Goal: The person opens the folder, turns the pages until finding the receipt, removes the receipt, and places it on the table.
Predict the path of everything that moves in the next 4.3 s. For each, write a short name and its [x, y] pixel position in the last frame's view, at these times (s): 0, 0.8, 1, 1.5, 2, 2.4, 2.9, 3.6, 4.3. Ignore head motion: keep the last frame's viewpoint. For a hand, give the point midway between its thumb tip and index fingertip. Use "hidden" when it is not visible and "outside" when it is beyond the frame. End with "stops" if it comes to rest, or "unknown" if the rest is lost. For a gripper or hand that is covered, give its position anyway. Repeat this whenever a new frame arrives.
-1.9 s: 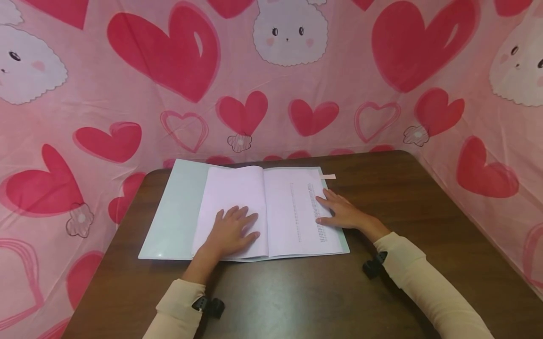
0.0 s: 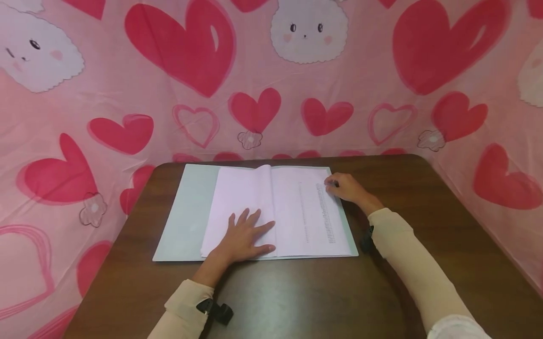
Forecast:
right hand: [327, 184] [322, 176] [322, 175] [321, 175] [321, 170] [322, 170] [325, 176] [327, 182] [329, 189]

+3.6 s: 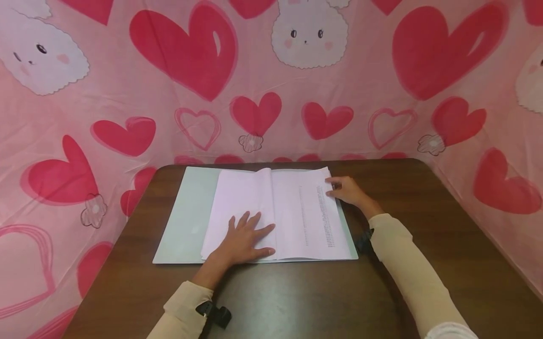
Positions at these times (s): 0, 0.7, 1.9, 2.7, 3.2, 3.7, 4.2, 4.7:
white page with a sideways printed table: [306, 213] [307, 212] [308, 211] [307, 205] [303, 200] [296, 197] [290, 196] [285, 196]
left hand: [274, 239] [274, 238] [274, 238] [274, 238] [273, 237] [273, 237] [270, 227] [276, 193]
right hand: [327, 186] [329, 192] [330, 195] [327, 179] [317, 171] [304, 167] [294, 167] [287, 168]

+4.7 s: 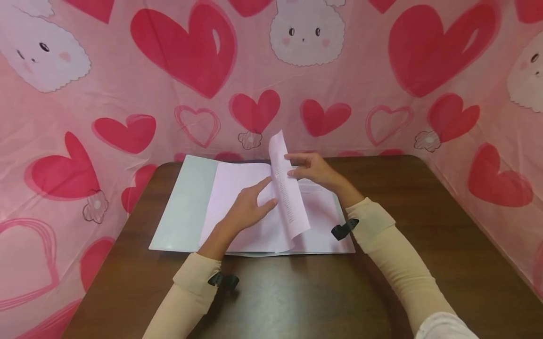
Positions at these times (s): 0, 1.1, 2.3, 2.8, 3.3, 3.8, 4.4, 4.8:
white page with a sideways printed table: [284, 191] [282, 197] [274, 196] [256, 199] [247, 201] [243, 204] [242, 206] [242, 208]
left hand: [275, 189] [288, 168] [263, 175] [241, 175] [228, 178] [219, 183] [216, 193] [219, 199]
right hand: [286, 164] [281, 162] [289, 170] [299, 176] [308, 187] [316, 198] [318, 211] unknown

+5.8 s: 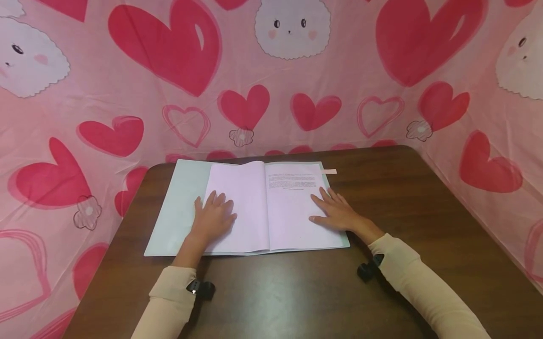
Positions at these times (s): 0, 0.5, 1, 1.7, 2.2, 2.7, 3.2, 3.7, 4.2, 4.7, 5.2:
left hand: [233, 209] [250, 214] [265, 223] [268, 228] [268, 228] unknown

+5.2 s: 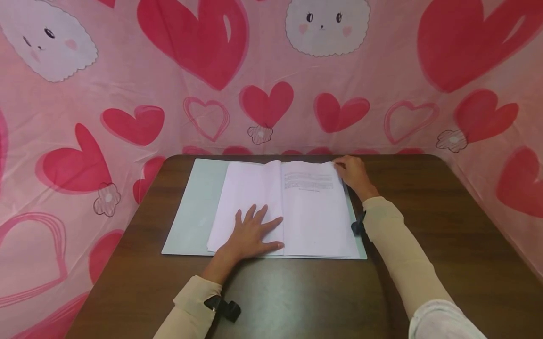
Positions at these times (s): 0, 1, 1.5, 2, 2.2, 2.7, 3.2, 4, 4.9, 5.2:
white page with a printed paragraph: [317, 207] [317, 206] [318, 206] [318, 207] [318, 207] [319, 208] [318, 206] [312, 196] [306, 192] [305, 192]
right hand: [337, 163] [338, 165] [340, 173] [342, 181] [343, 183] [344, 190] [342, 193] [323, 173] [307, 164] [306, 165]

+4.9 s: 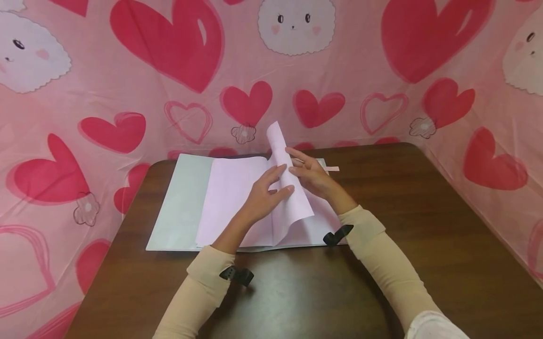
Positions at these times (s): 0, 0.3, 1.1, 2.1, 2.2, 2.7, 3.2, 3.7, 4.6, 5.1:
white page with a printed paragraph: [288, 185] [286, 184] [282, 188] [272, 193] [267, 193] [250, 195] [241, 199] stops
left hand: [289, 175] [289, 174] [287, 167] [261, 176] [256, 176] [229, 185] [220, 196] [216, 205] [226, 213] [244, 213]
right hand: [288, 159] [288, 160] [278, 164] [278, 190] [281, 196] [306, 214] [318, 219] unknown

